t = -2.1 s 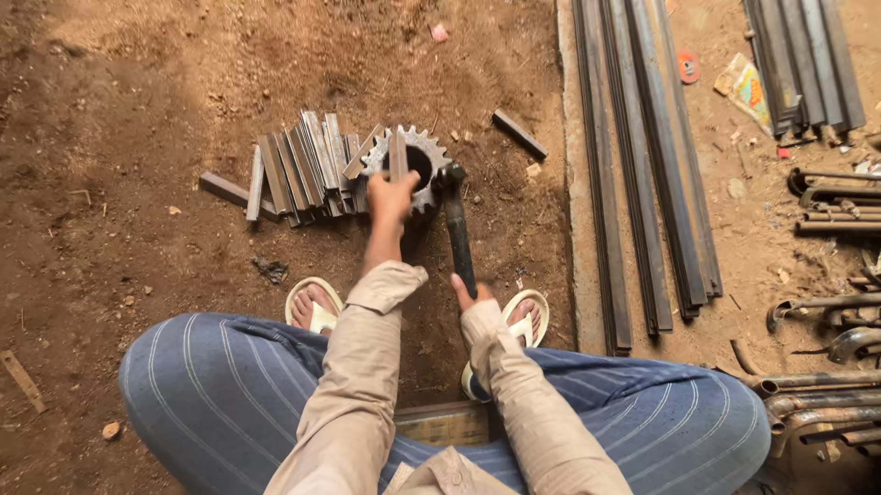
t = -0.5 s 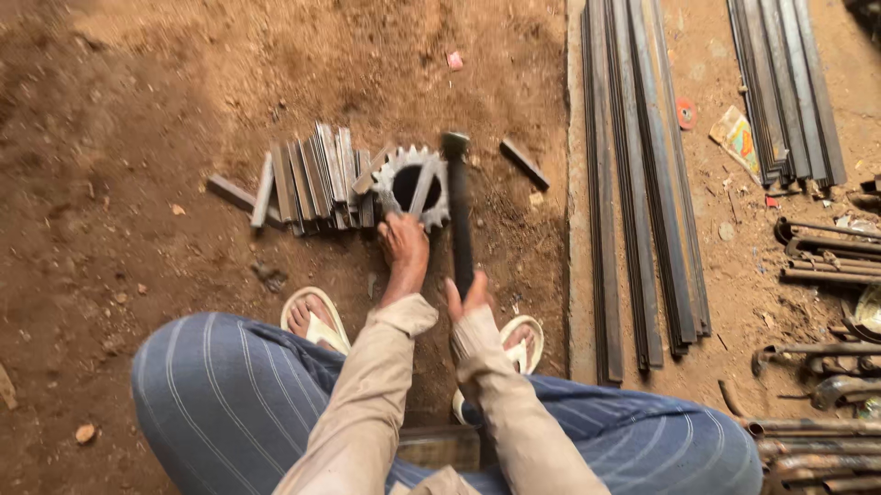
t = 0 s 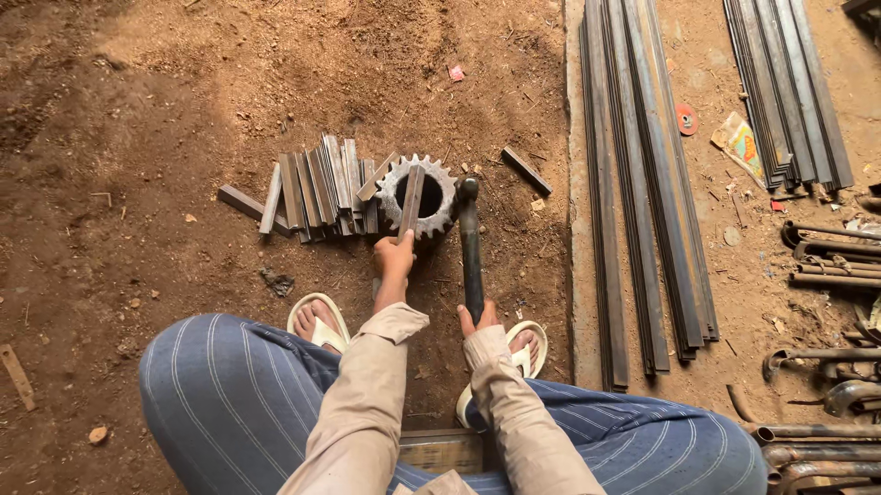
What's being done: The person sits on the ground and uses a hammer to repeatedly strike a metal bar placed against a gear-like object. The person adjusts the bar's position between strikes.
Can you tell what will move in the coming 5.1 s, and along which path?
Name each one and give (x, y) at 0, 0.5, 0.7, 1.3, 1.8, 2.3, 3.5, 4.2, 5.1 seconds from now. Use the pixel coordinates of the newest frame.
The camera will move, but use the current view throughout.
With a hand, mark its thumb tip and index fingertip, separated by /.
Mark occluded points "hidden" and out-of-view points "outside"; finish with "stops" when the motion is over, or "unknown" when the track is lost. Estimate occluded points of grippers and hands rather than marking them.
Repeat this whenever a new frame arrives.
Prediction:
ball-peen hammer with dark handle: (471, 247) (469, 246) (469, 246) (470, 247) (474, 237) (459, 229) (471, 249) (469, 247) (459, 245)
short angle-iron bar: (410, 203) (424, 182) (426, 178) (423, 180) (423, 189) (416, 189) (424, 168) (410, 175) (412, 182)
left hand: (411, 230)/(404, 243) (422, 190)/(427, 189) (427, 181)/(432, 182) (422, 195)/(421, 198) (421, 227)/(415, 219) (417, 227)/(411, 218) (426, 167)/(426, 172) (417, 209)/(402, 209) (410, 205)/(401, 209)
right hand: (462, 306)/(478, 309) (457, 308)/(473, 311) (457, 307)/(473, 311) (456, 307)/(472, 311) (461, 304)/(468, 312) (452, 291)/(467, 294) (462, 301)/(462, 312) (461, 301)/(461, 311) (452, 301)/(460, 307)

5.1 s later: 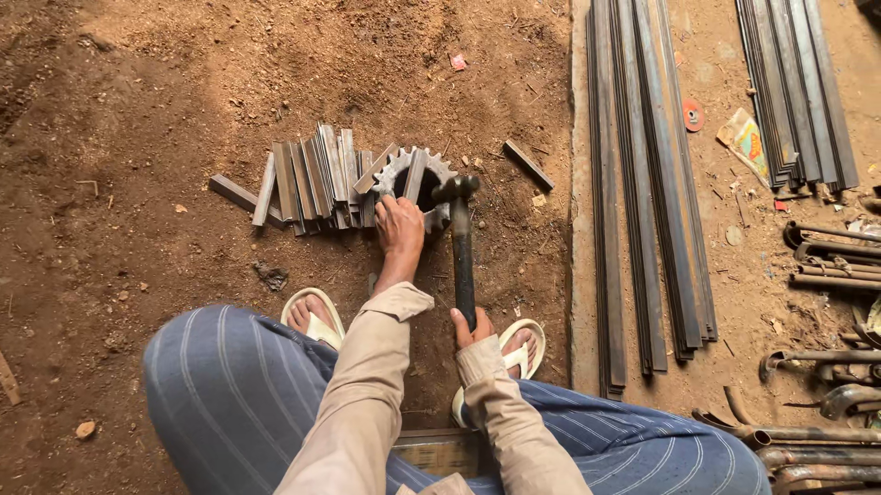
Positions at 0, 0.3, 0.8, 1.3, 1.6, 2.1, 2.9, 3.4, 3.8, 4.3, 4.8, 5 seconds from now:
ball-peen hammer with dark handle: (463, 249) (478, 200) (468, 246) (457, 244) (459, 241) (460, 242) (464, 255) (462, 253) (462, 250) (465, 258) (450, 253) (450, 258)
short angle-iron bar: (414, 180) (414, 180) (412, 186) (394, 202) (396, 180) (513, 235) stops
short angle-iron bar: (374, 169) (374, 169) (374, 169) (374, 169) (374, 169) (374, 169) (374, 169) (352, 157) (405, 235) (407, 254) (407, 245) (402, 241)
left hand: (412, 205)/(403, 208) (414, 207)/(404, 212) (410, 214)/(388, 209) (393, 209)/(377, 211) (391, 176)/(385, 182) (377, 172)/(383, 180) (365, 194)/(362, 182) (345, 186)/(339, 187) (390, 266)/(375, 250) (413, 272)/(390, 267) (409, 260)/(403, 266) (408, 254)/(406, 265)
right hand: (454, 306)/(461, 312) (462, 281)/(474, 275) (460, 302)/(478, 299) (447, 303)/(464, 305) (449, 297)/(466, 296) (454, 300)/(477, 280) (470, 318)/(487, 286) (464, 317)/(483, 282) (457, 309)/(478, 278) (453, 317)/(463, 309) (442, 317)/(462, 307) (436, 314)/(455, 307)

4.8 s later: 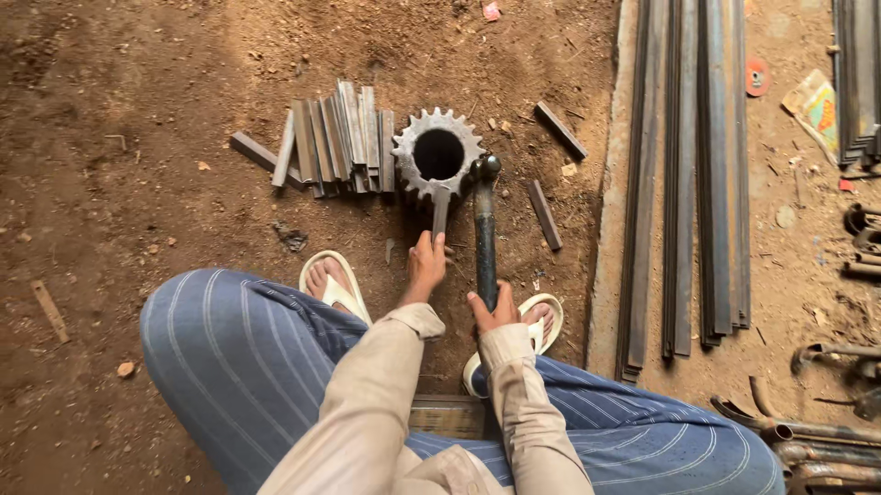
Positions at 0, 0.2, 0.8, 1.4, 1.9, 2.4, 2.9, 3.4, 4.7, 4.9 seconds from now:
ball-peen hammer with dark handle: (485, 231) (484, 236) (493, 212) (485, 213) (492, 215) (470, 227) (496, 210) (459, 229) (517, 217) (488, 216)
right hand: (472, 296)/(493, 287) (466, 293)/(486, 287) (475, 279)/(492, 280) (469, 279)/(487, 274) (471, 285)/(488, 275) (461, 290)/(480, 275) (477, 290)/(490, 272) (462, 285)/(474, 279) (489, 295)/(502, 279) (475, 290)/(482, 282)

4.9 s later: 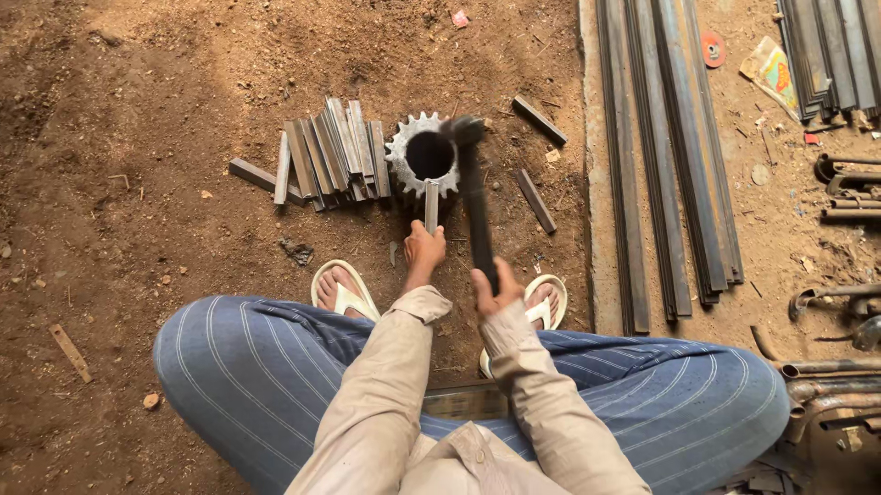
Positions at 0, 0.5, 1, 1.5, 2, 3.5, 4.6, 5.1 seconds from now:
ball-peen hammer with dark handle: (476, 203) (462, 223) (475, 218) (500, 218) (484, 209) (479, 213) (461, 223) (533, 179)
short angle-iron bar: (431, 214) (424, 213) (424, 175) (440, 164) (437, 156) (441, 20) (427, 217) (426, 221)
left hand: (439, 229)/(420, 229) (435, 220)/(422, 224) (440, 176)/(435, 170) (449, 167)/(439, 167) (443, 169)/(434, 170) (368, 92)/(401, 66) (430, 226)/(427, 238) (427, 221)/(434, 243)
right hand: (474, 276)/(481, 268) (470, 275)/(476, 278) (472, 271)/(470, 280) (489, 283)/(492, 281) (492, 288)/(504, 278) (471, 266)/(477, 269) (466, 281)/(483, 268) (498, 265)/(510, 251)

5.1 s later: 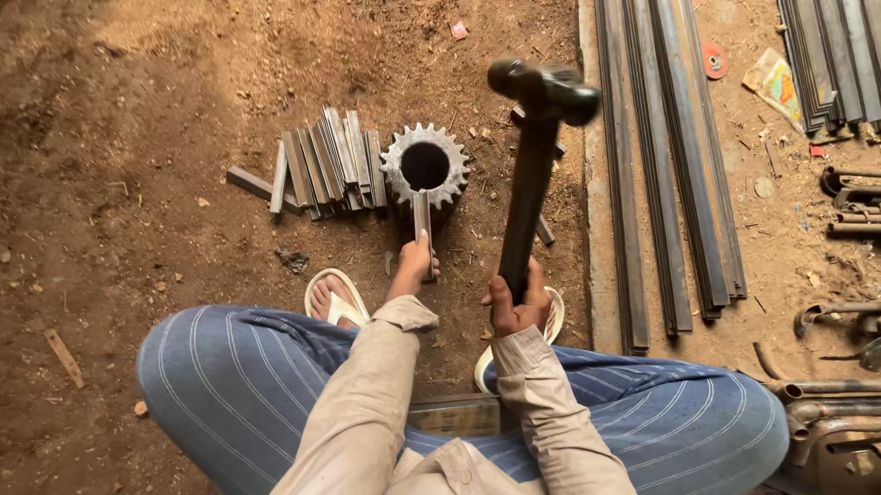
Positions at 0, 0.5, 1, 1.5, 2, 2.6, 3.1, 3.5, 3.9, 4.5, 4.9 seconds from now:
ball-peen hammer with dark handle: (529, 186) (470, 219) (447, 221) (467, 229) (469, 229) (467, 227) (465, 226) (467, 231) (491, 211) (483, 215) (470, 223)
short angle-iron bar: (423, 227) (426, 223) (422, 223) (417, 207) (421, 167) (430, 151) (426, 153) (426, 158) (425, 156) (422, 161) (421, 145)
left hand: (424, 227)/(431, 249) (425, 223)/(431, 249) (421, 224)/(429, 249) (436, 228)/(419, 223) (422, 170)/(431, 172) (425, 140)/(442, 154) (429, 160)/(435, 171) (427, 193)/(419, 179) (429, 194)/(420, 180) (423, 194)/(415, 183) (421, 148)/(431, 154)
right hand: (493, 273)/(505, 258) (466, 277)/(476, 280) (458, 278)/(470, 281) (468, 286)/(483, 287) (466, 288)/(477, 293) (464, 287)/(474, 292) (464, 287)/(475, 293) (465, 289)/(475, 297) (475, 284)/(478, 284) (483, 270)/(487, 282) (474, 276)/(482, 291)

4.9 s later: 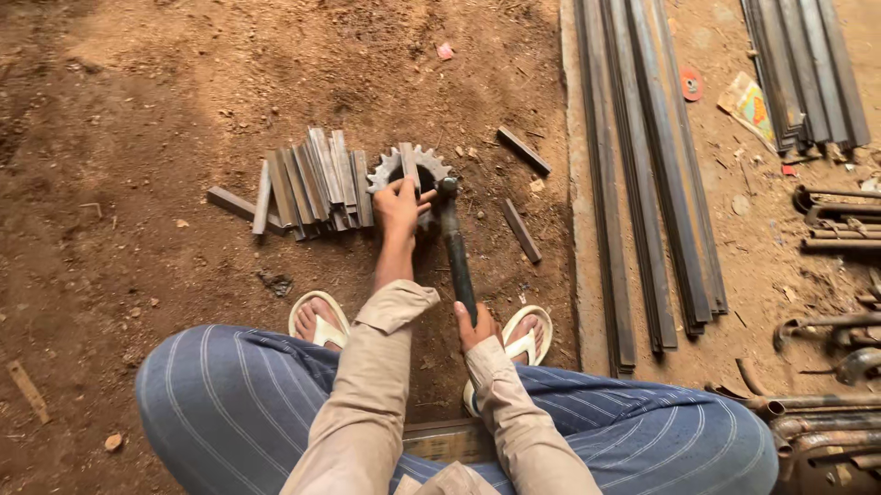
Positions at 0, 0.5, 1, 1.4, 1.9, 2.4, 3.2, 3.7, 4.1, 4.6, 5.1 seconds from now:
ball-peen hammer with dark handle: (457, 250) (462, 248) (462, 247) (463, 247) (486, 216) (470, 244) stops
short angle-iron bar: (410, 173) (417, 169) (413, 179) (416, 187) (414, 186) (419, 187) (375, 144) (419, 189) (421, 188) (421, 185) (421, 174)
left hand: (410, 176)/(420, 182) (419, 163)/(418, 168) (423, 209)/(409, 203) (420, 222)/(411, 207) (419, 224)/(409, 210) (409, 210)/(406, 202) (404, 171)/(413, 176) (420, 189)/(432, 200) (419, 183)/(433, 187) (422, 179)/(437, 185) (426, 196)/(420, 189)
right hand: (461, 304)/(467, 318) (463, 302)/(464, 318) (463, 301)/(464, 318) (461, 304)/(464, 318) (456, 283)/(465, 282) (463, 301)/(476, 302) (458, 309)/(468, 317) stops

